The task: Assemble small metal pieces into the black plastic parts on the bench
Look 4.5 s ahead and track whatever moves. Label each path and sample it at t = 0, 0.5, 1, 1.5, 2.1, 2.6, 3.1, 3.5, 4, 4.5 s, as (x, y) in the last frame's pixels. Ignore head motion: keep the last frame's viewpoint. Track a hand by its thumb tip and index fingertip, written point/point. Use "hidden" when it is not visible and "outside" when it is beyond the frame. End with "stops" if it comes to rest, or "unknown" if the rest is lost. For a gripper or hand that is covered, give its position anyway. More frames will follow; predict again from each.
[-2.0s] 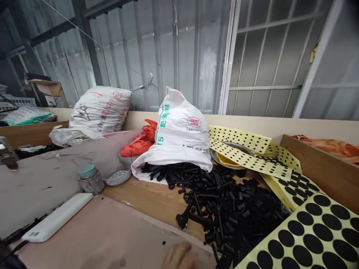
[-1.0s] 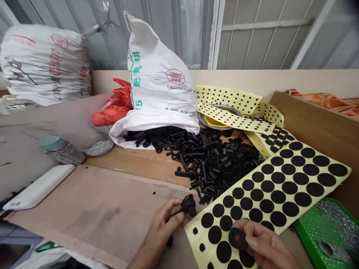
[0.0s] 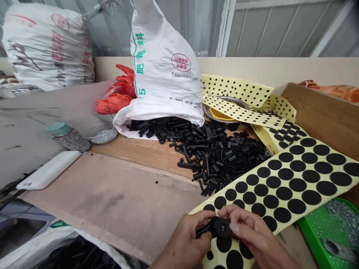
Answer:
black plastic arm with round head: (212, 226) (212, 227) (212, 228) (212, 229) (215, 230) (214, 233) (215, 236) (216, 235) (217, 235) (209, 229)
round black adhesive pad: (223, 227) (223, 228) (222, 228) (221, 230) (220, 231) (220, 232) (221, 233) (221, 233) (221, 234) (216, 228)
left hand: (213, 236)/(222, 220) (213, 232)/(222, 227) (213, 231)/(219, 233) (212, 233)/(220, 234) (212, 223)/(220, 239) (209, 221)/(216, 239) (209, 227)/(219, 241) (210, 227)/(220, 241) (213, 226)/(219, 239) (209, 234)/(214, 222)
right hand: (229, 223)/(236, 231) (230, 225)/(237, 234) (230, 226)/(237, 234) (227, 226)/(234, 235) (225, 227)/(232, 236) (226, 228)/(233, 236) (228, 228)/(234, 236) (226, 229)/(234, 236) (225, 229)/(231, 237) (219, 226)/(224, 236)

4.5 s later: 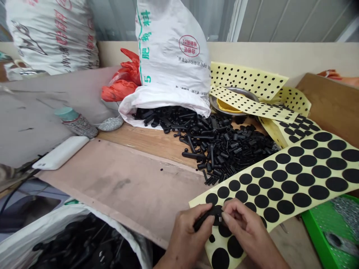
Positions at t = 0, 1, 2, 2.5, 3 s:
black plastic arm with round head: (194, 155) (194, 155) (194, 155) (200, 160) (203, 192)
round black adhesive pad: (235, 247) hidden hidden hidden (227, 208)
left hand: (212, 219)/(217, 209) outside/(201, 268) unknown
right hand: (222, 213)/(227, 222) (233, 254)/(222, 253) unknown

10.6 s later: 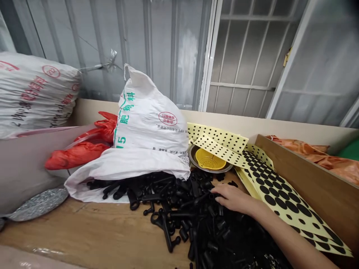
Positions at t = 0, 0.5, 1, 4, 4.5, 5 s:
pile of black plastic parts: (208, 220) (199, 213) (195, 216) (191, 201) stops
right hand: (217, 200)/(211, 193) (196, 186)/(197, 183) (182, 185)/(183, 178) (185, 177)/(186, 174) (185, 173)/(186, 171) (188, 171)/(189, 169)

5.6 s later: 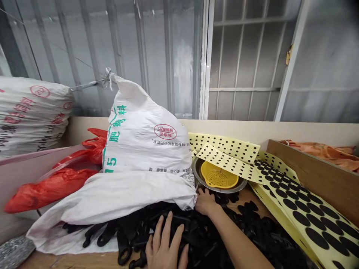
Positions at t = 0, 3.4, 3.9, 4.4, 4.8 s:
pile of black plastic parts: (205, 235) (228, 234) (227, 237) (229, 245) (231, 241)
right hand: (194, 204)/(195, 197) (232, 198)/(231, 194) (228, 205)/(227, 198) (234, 224)/(228, 212) (232, 216)/(228, 208)

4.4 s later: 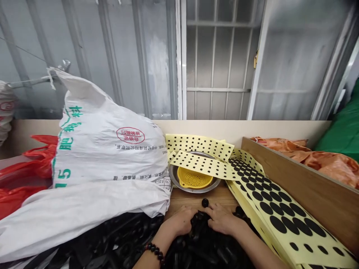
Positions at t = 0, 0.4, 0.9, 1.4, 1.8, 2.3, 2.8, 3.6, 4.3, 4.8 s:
metal bowl with yellow strainer: (195, 176) (195, 176) (196, 179) (199, 189) (201, 190) stops
pile of black plastic parts: (202, 245) (202, 241) (205, 240) (207, 254) (210, 267) outside outside outside outside outside
left hand: (192, 222)/(200, 216) (185, 213)/(195, 207) (197, 201)/(198, 195) (188, 214)/(198, 212) (194, 221)/(200, 214) outside outside outside outside/(146, 253) outside
right hand: (207, 223)/(203, 211) (205, 215)/(203, 207) (204, 218)/(203, 212) unknown

